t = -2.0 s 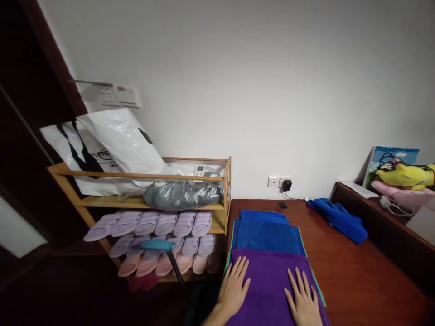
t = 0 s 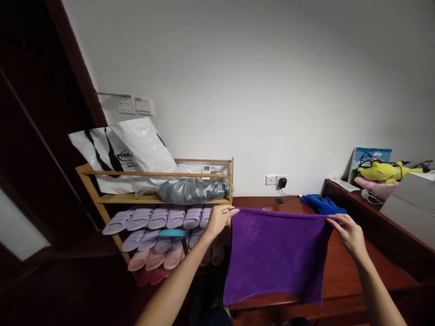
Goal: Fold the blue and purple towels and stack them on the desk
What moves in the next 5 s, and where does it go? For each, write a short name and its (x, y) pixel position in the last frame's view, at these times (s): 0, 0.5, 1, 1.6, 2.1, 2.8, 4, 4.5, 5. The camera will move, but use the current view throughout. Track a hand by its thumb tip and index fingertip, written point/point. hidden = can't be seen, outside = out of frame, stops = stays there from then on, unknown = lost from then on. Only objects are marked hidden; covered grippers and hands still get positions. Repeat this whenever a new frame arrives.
purple towel: (277, 256) (273, 243) (267, 241) (264, 235) (265, 244) (264, 235) (259, 215) stops
stack of blue and green towels: (266, 218) (266, 218) (266, 218) (266, 218) (266, 218) (272, 269) (268, 233) (275, 237) (275, 237)
left hand: (239, 208)/(237, 212) (242, 197)/(240, 201) (244, 201)/(243, 201) (259, 247)/(259, 234) (254, 275)/(255, 254) unknown
right hand: (329, 220)/(327, 218) (314, 206)/(313, 206) (297, 207)/(296, 208) (269, 247)/(270, 236) unknown

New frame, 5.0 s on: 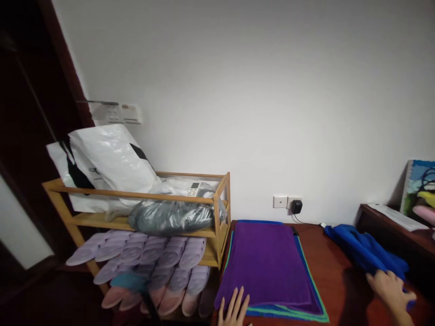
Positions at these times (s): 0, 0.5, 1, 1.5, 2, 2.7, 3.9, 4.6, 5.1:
blue towel: (377, 261) outside outside outside outside outside outside outside outside
right hand: (371, 272)/(373, 280) outside outside outside outside outside outside outside outside

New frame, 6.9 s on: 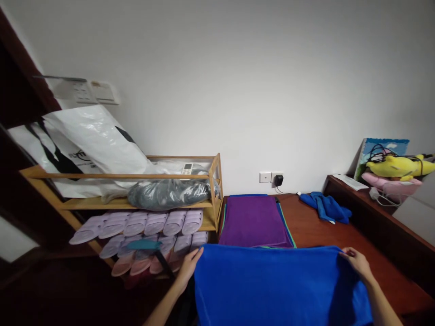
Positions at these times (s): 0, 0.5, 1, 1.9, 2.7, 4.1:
blue towel: (275, 288) (285, 278) (282, 270) (284, 274) stops
right hand: (340, 252)/(342, 255) (344, 234)/(345, 236) (322, 245)/(329, 240) (347, 293)/(356, 278) (308, 311)/(309, 289) (345, 321)/(340, 295)

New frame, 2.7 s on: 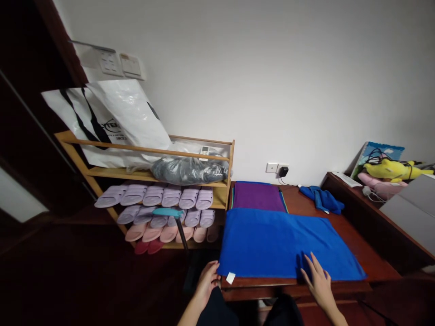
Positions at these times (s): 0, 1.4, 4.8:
left hand: (221, 262)/(220, 263) (227, 295)/(235, 270) (248, 220)/(249, 216)
right hand: (303, 271)/(304, 257) (330, 280)/(328, 263) (290, 281)/(292, 273)

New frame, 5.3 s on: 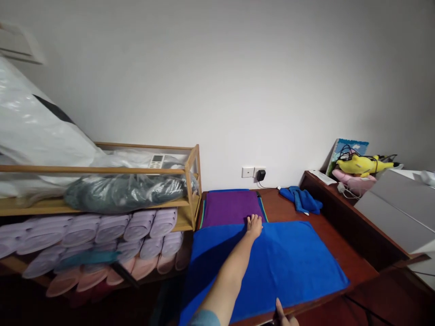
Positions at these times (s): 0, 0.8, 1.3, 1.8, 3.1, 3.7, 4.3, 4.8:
blue towel: (264, 265) (257, 295) (276, 323) (253, 278) (249, 262) outside (233, 304) (234, 272)
left hand: (266, 224)/(263, 219) (268, 225)/(267, 228) (222, 243)/(223, 238) (201, 220)/(193, 220) (193, 227)/(192, 223) outside (195, 243)/(189, 244) (211, 225)/(211, 219)

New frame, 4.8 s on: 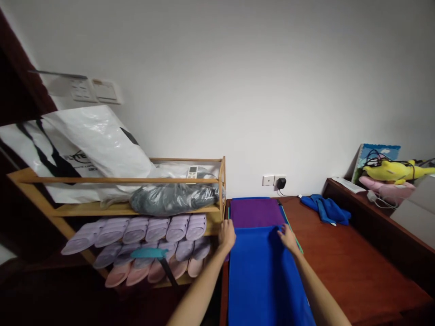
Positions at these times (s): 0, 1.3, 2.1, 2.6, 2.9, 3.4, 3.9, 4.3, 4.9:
blue towel: (264, 276) (266, 281) (262, 268) (260, 268) (262, 280) (266, 304) (265, 312) outside (279, 321)
stack of blue and green towels: (285, 216) (285, 216) (285, 216) (292, 237) (301, 259) (304, 264) stops
left hand: (239, 229)/(239, 223) (248, 303)/(247, 279) (250, 248)/(247, 233) (250, 253)/(247, 238) (249, 273)/(246, 253) (235, 291)/(240, 277) (233, 282)/(230, 280) (228, 284)/(226, 281) (225, 269)/(222, 269)
right hand: (276, 229)/(276, 225) (287, 291)/(285, 270) (273, 247)/(275, 233) (273, 255)/(276, 240) (277, 276)/(280, 256) (293, 288)/(288, 273) (294, 285)/(293, 278) (318, 283)/(315, 287) (337, 262)/(331, 256)

